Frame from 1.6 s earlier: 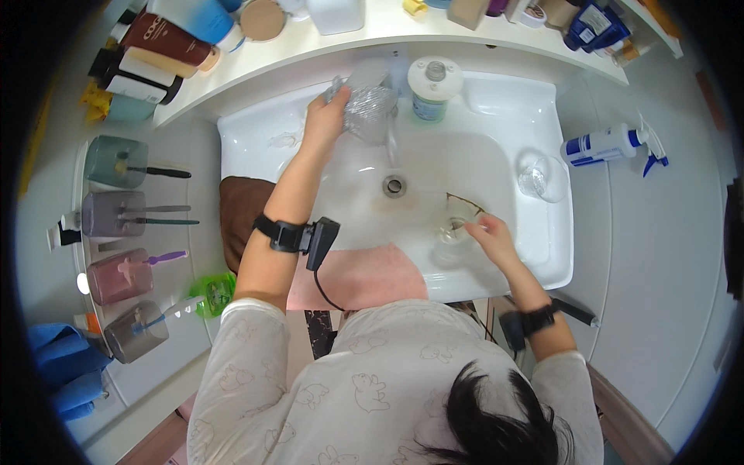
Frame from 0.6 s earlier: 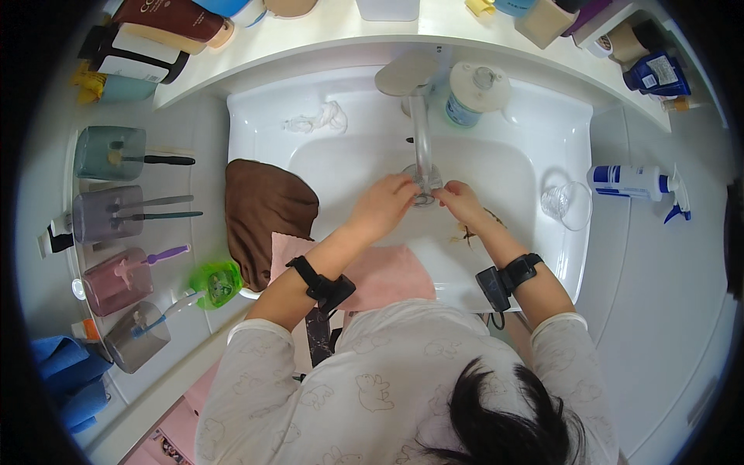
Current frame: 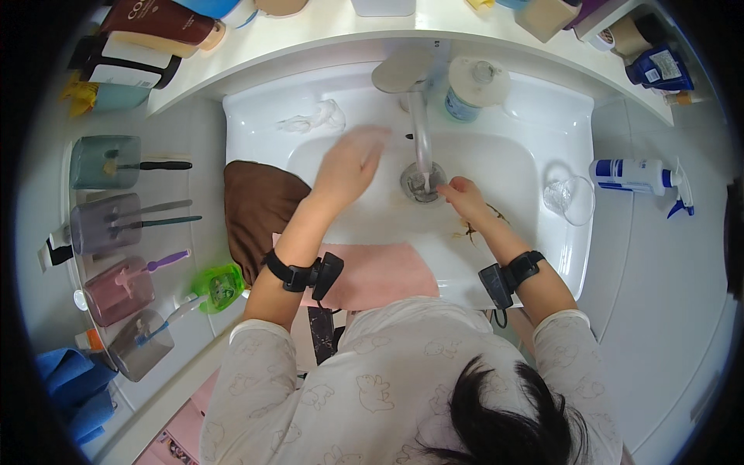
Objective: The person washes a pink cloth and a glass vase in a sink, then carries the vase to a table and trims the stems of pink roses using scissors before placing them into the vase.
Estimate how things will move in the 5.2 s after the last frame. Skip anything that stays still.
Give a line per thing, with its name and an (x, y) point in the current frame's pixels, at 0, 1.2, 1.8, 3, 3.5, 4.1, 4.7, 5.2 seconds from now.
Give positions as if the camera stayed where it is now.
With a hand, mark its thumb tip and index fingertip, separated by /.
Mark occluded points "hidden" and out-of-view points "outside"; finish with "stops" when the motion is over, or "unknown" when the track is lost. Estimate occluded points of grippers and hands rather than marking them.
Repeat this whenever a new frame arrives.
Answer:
clear glass mug with handle: (423, 183) (437, 225) (439, 217) (460, 212) (458, 218) (455, 222) (455, 220) (469, 210)
gray mesh scrubbing cloth: (421, 184) (435, 226) (432, 216) (470, 209) (464, 216) (451, 226) (463, 233) (467, 223)
left hand: (382, 149)/(386, 133) (427, 224)/(427, 219) (445, 212)/(449, 208) (461, 224)/(467, 219) (459, 223)/(468, 209) (421, 239)/(451, 230) (458, 253)/(455, 242) (468, 241)/(459, 231)
right hand: (439, 187)/(447, 197) (436, 210)/(454, 223) (450, 193)/(455, 210) (499, 198)/(463, 195) (497, 198)/(463, 196) (496, 199)/(454, 204) (496, 200)/(455, 204) (519, 214)/(471, 203)

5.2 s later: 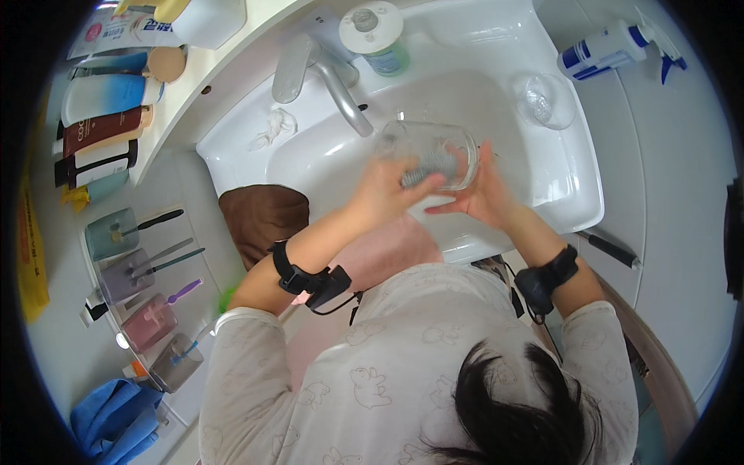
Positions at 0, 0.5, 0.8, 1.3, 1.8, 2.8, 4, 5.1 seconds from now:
clear glass mug with handle: (430, 156) (433, 176) (429, 156) (426, 162) (431, 184) (434, 179) (433, 180) (409, 179)
gray mesh scrubbing cloth: (428, 170) (425, 197) (446, 159) (432, 168) (439, 195) (413, 180) (433, 182) (340, 147)
left hand: (433, 188)/(425, 181) (435, 212)/(444, 191) (450, 197)/(451, 171) (448, 191)/(443, 171) (429, 219)/(442, 185) (402, 201)/(414, 172) (424, 179)/(433, 166) (338, 145)/(344, 136)
right hand: (483, 140)/(435, 148) (458, 134)/(432, 145) (475, 129)/(443, 118) (470, 136)/(448, 126) (452, 146)/(425, 160) (456, 147)/(424, 166) (454, 140)/(431, 156) (416, 156)/(410, 153)

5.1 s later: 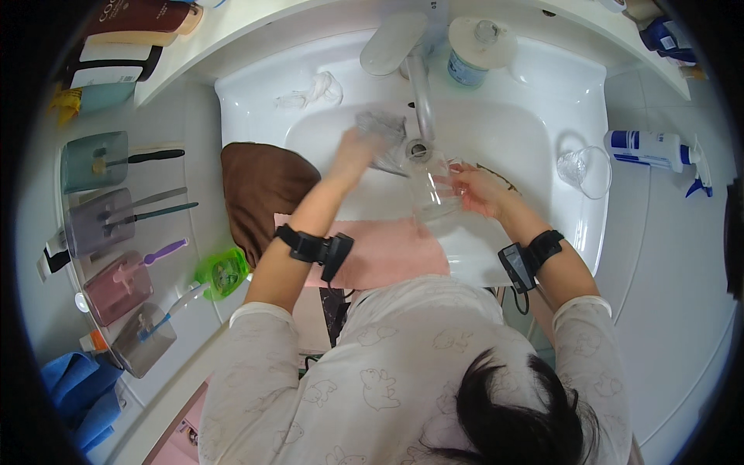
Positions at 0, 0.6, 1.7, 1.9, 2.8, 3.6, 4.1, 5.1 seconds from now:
clear glass mug with handle: (435, 189) (421, 156) (430, 181) (442, 185) (430, 189) (433, 184) (425, 176) (433, 178)
gray mesh scrubbing cloth: (382, 136) (360, 128) (419, 170) (425, 176) (416, 157) (419, 174) (421, 186) (411, 188)
left hand: (383, 134)/(389, 127) (372, 122)/(367, 101) (427, 148)/(418, 156) (434, 149)/(428, 165) (399, 144)/(407, 151) (444, 155)/(440, 141) (414, 155)/(431, 164) (407, 146)/(416, 155)
right hand: (450, 171)/(442, 164) (442, 145)/(437, 141) (444, 153)/(444, 155) (450, 161)/(442, 168) (453, 150)/(457, 169) (453, 144)/(446, 167) (461, 137)/(454, 162) (463, 157)/(467, 168)

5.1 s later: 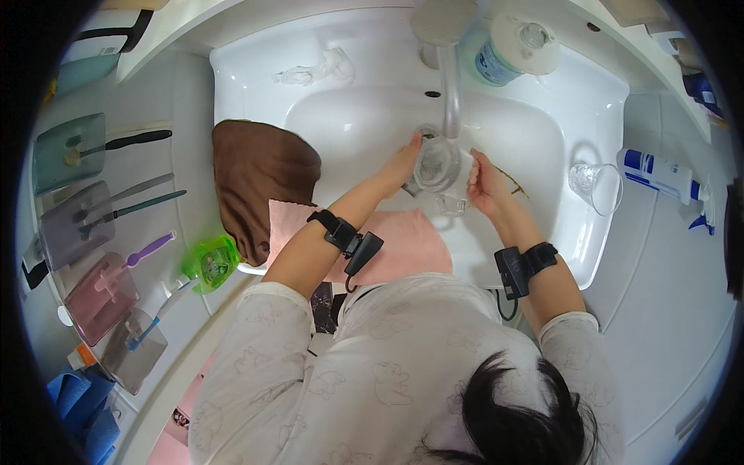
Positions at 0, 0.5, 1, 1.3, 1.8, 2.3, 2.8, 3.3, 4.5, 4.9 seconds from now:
clear glass mug with handle: (441, 171) (466, 178) (474, 178) (469, 175) (463, 177) (445, 176) (441, 158) (438, 164) (432, 179) (480, 217)
gray mesh scrubbing cloth: (416, 179) (407, 168) (424, 161) (432, 170) (444, 172) (397, 146) (429, 193) (405, 188) (389, 186) (439, 225)
left hand: (417, 136)/(424, 144) (395, 146)/(416, 150) (424, 153)/(429, 152) (435, 181)/(440, 167) (452, 178)/(445, 172) (394, 137)/(397, 127) (436, 201)/(432, 187) (429, 154)/(427, 166) (414, 152)/(415, 170) (472, 192)/(464, 212)
right hand: (473, 153)/(478, 165) (482, 162)/(481, 171) (493, 163)/(488, 169) (486, 166)/(488, 172) (484, 168)/(488, 177) (477, 153)/(473, 168) (472, 137)/(458, 147) (460, 177)/(455, 167) (515, 196)/(515, 185) (587, 213)/(569, 209)

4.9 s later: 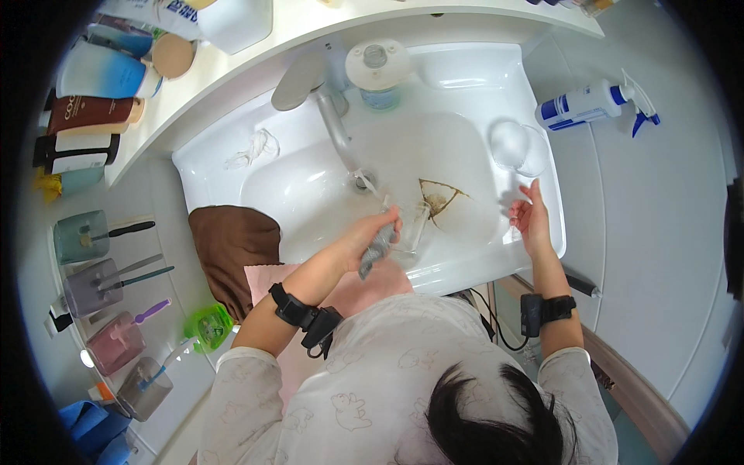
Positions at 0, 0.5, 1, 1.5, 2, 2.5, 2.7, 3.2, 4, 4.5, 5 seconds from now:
clear glass mug with handle: (407, 228) (453, 162) (505, 123) (505, 115) stops
gray mesh scrubbing cloth: (377, 248) (421, 191) (482, 163) (416, 176) (337, 222) (351, 221) (334, 186) (378, 200) (375, 195) (378, 215) (369, 199)
small patterned glass vase: (517, 148) (538, 177) (543, 215) (478, 202) (358, 184) (376, 188) (374, 193) (377, 202) (383, 193) (383, 199) (378, 188)
left hand: (395, 209)/(396, 230) (434, 167)/(426, 182) (487, 131)/(487, 144) (415, 153)/(411, 151) (349, 193)/(339, 187) (356, 195)/(357, 191) (322, 171)/(327, 168) (373, 214)/(379, 209) (368, 212)/(374, 199) (381, 226)/(379, 205) (359, 170)/(372, 176)
right hand: (527, 184)/(515, 189) (545, 196)/(538, 180) (551, 235)/(547, 214) (492, 216)/(486, 197) (373, 188)/(374, 196) (388, 164)/(373, 183) (382, 165)/(373, 181) (377, 172)/(372, 191) (389, 169)/(385, 187) (390, 175)/(382, 191) (379, 183)/(384, 174)

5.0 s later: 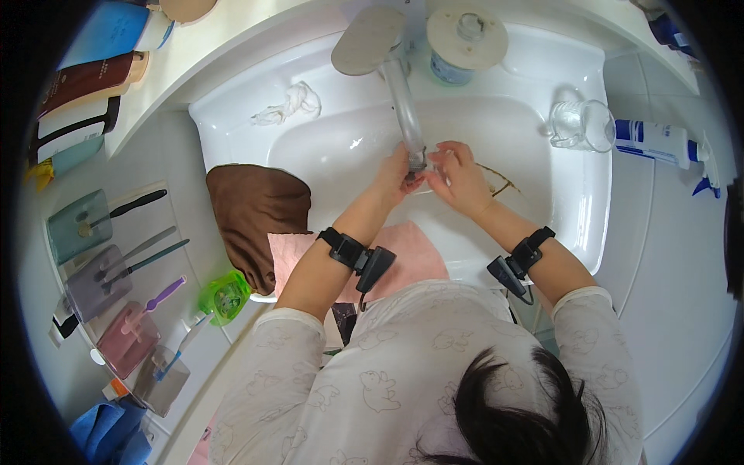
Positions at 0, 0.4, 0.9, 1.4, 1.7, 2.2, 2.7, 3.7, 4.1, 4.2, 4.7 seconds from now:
gray mesh scrubbing cloth: (414, 173) (418, 194) (414, 170) (390, 149) (401, 159) (415, 175) (406, 168) (426, 180) (411, 171) (403, 169) (403, 177)
small patterned glass vase: (432, 170) (438, 177) (434, 169) (436, 171) (428, 170) (428, 172) (432, 166) (437, 176) (424, 171) (422, 170) (417, 172)
left hand: (407, 140)/(419, 148) (422, 204)/(431, 180) (407, 144)/(419, 156) (418, 175)/(379, 129) (417, 169)/(383, 128) (416, 163)/(421, 163) (420, 175)/(419, 164) (429, 194)/(433, 177) (415, 172)/(415, 167) (398, 146)/(407, 152) (392, 150)/(411, 152)
right hand: (431, 162)/(438, 151) (442, 152)/(434, 167) (431, 160)/(440, 149) (442, 141)/(430, 161) (441, 145)/(428, 166) (430, 162)/(433, 158) (445, 143)/(428, 169) (442, 151)/(431, 172) (436, 149)/(434, 154) (421, 178)/(431, 140) (413, 204)/(421, 141)

